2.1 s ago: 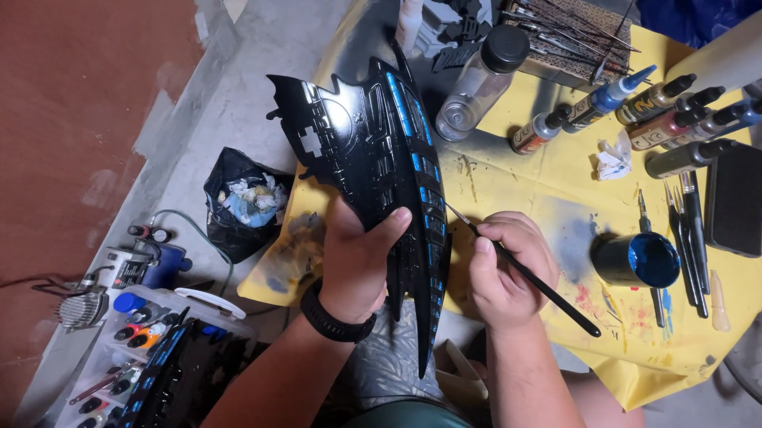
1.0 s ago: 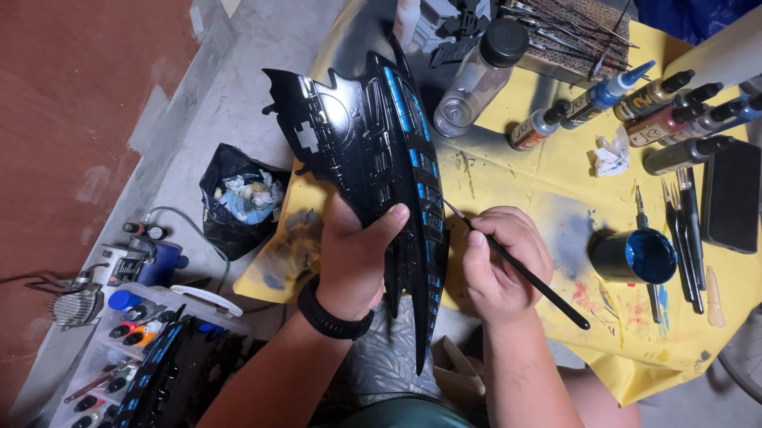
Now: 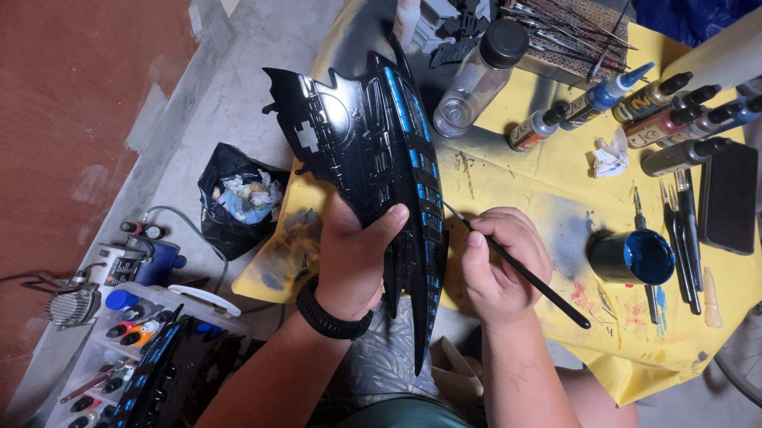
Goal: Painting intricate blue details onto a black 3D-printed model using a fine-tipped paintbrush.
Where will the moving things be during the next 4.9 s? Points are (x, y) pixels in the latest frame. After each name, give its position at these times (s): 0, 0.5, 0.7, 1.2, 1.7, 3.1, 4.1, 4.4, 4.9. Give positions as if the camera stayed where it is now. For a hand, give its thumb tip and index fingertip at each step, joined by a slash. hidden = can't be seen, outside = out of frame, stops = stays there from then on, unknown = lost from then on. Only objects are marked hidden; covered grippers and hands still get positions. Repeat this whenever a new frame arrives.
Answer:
black wing-shaped model with blue details: (383, 180) (383, 179) (383, 179) (384, 179) (383, 179) (399, 192) stops
black fine-tipped paintbrush: (514, 263) (516, 265) (517, 265) (517, 265) (519, 266) (585, 278) (563, 266) (560, 263) (556, 261)
left hand: (407, 198)/(382, 169) (409, 198)/(383, 169) (408, 198)/(382, 170) (409, 196)/(383, 168) (408, 197)/(382, 170) (413, 230)/(389, 149) (417, 222)/(394, 165) stops
right hand: (475, 226)/(475, 225) (476, 228)/(476, 228) (476, 228)/(477, 229) (478, 228)/(478, 228) (478, 231)/(477, 231) (555, 255)/(550, 243) (525, 244)/(515, 244) (521, 241)/(512, 243) (515, 239)/(507, 242)

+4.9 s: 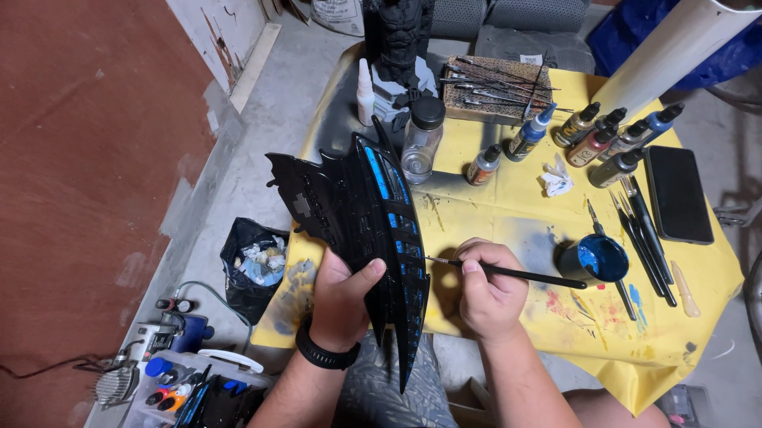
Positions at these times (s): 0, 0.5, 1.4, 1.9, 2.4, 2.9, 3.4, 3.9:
black fine-tipped paintbrush: (506, 271) (505, 272) (505, 272) (504, 271) (670, 328) (644, 272) (704, 291) (737, 302)
right hand: (468, 258)/(465, 262) (467, 258)/(464, 262) (467, 256)/(464, 260) (469, 256)/(464, 259) (631, 302)/(629, 291) (625, 265)/(621, 266) (676, 275)/(668, 272) (713, 282)/(697, 287)

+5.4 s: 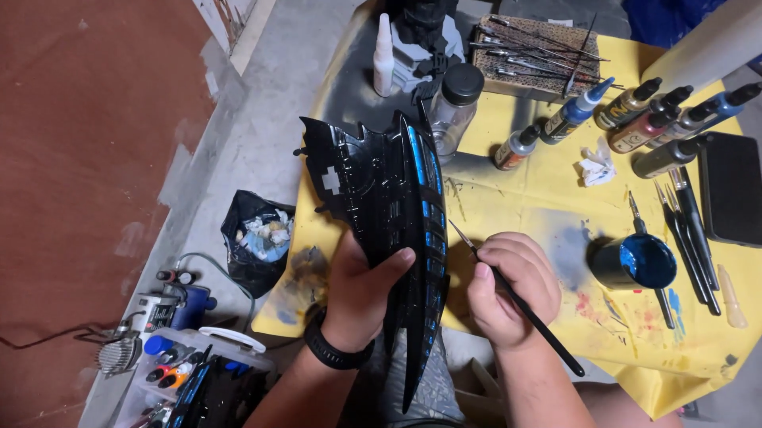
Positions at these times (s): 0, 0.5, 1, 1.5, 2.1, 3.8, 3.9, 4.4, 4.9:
black fine-tipped paintbrush: (516, 297) (508, 296) (504, 294) stops
right hand: (480, 260)/(478, 256) (472, 259)/(470, 254) (470, 257)/(468, 253) stops

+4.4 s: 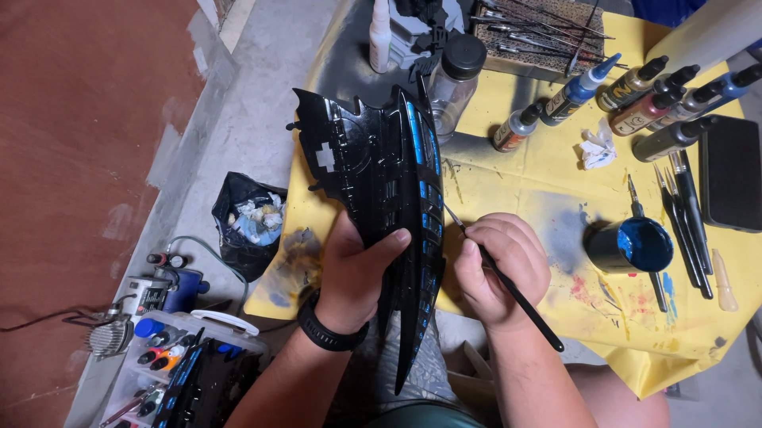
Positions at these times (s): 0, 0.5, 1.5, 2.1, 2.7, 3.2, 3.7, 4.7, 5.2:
black wing-shaped model with blue details: (392, 199) (392, 198) (391, 198) (391, 198) (390, 197) (391, 198) (391, 198) (393, 207) (360, 233)
black fine-tipped paintbrush: (501, 276) (499, 274) (500, 274) (500, 275) (502, 274) (501, 275) (503, 276) (571, 282) (535, 282)
left hand: (409, 226)/(394, 193) (410, 226)/(394, 191) (412, 227)/(396, 192) (412, 228)/(395, 191) (413, 226)/(396, 191) (413, 227)/(395, 191) (411, 227)/(395, 193) (414, 235)/(402, 199) (365, 272)/(360, 226)
right hand: (467, 237)/(465, 234) (464, 235)/(461, 232) (466, 236)/(465, 233) (466, 235)/(463, 233) (468, 236)/(465, 234) (465, 237)/(462, 235) (466, 237)/(463, 236) (522, 251)/(528, 248) (493, 261)/(493, 260)

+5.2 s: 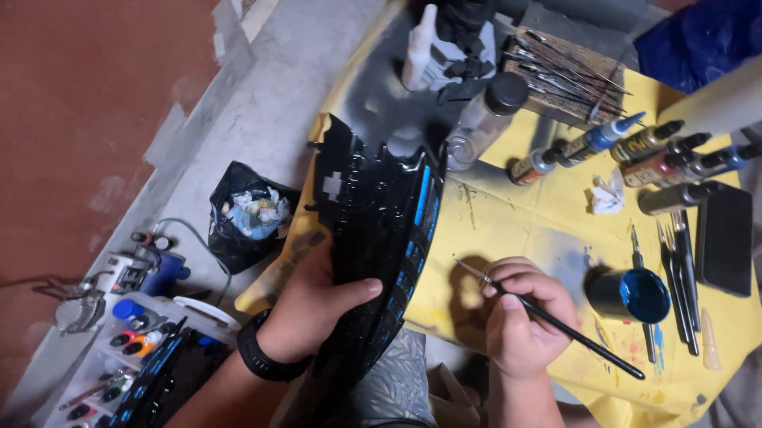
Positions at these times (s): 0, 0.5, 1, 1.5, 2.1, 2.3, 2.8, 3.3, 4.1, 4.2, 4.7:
black fine-tipped paintbrush: (548, 317) (501, 338) (493, 334) stops
right hand: (508, 291)/(507, 290) (457, 308)/(461, 303) (449, 303)/(454, 299) (446, 303)/(450, 300) stops

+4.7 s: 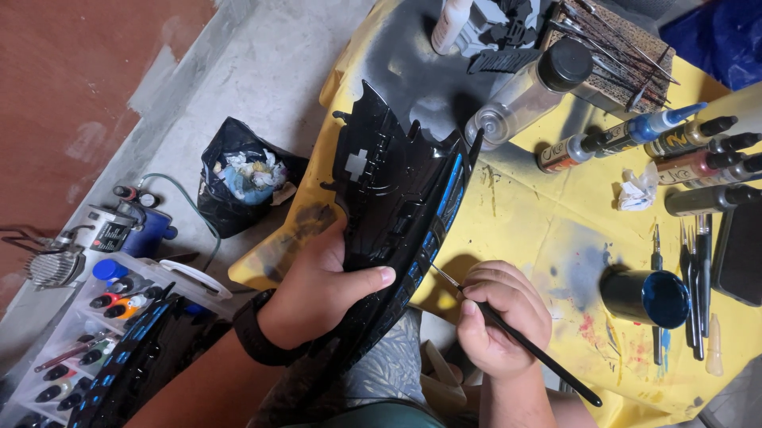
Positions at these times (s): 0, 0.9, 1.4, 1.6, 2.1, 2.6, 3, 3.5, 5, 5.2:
black fine-tipped paintbrush: (513, 333) (554, 321) (559, 317) (568, 313) (536, 303) (530, 300) (531, 302) stops
left hand: (389, 273)/(393, 225) (390, 274)/(395, 230) (390, 277)/(397, 243) (390, 275)/(395, 240) (389, 275)/(396, 229) (389, 275)/(396, 231) (399, 267)/(391, 244) stops
right hand: (468, 299)/(469, 295) (513, 290)/(510, 288) (519, 283)/(516, 283) (526, 273)/(524, 270) (497, 262)/(503, 256) (493, 260)/(499, 253) (494, 255)/(495, 257) (493, 256)/(494, 258) (487, 261)/(487, 263) (488, 264)/(488, 265)

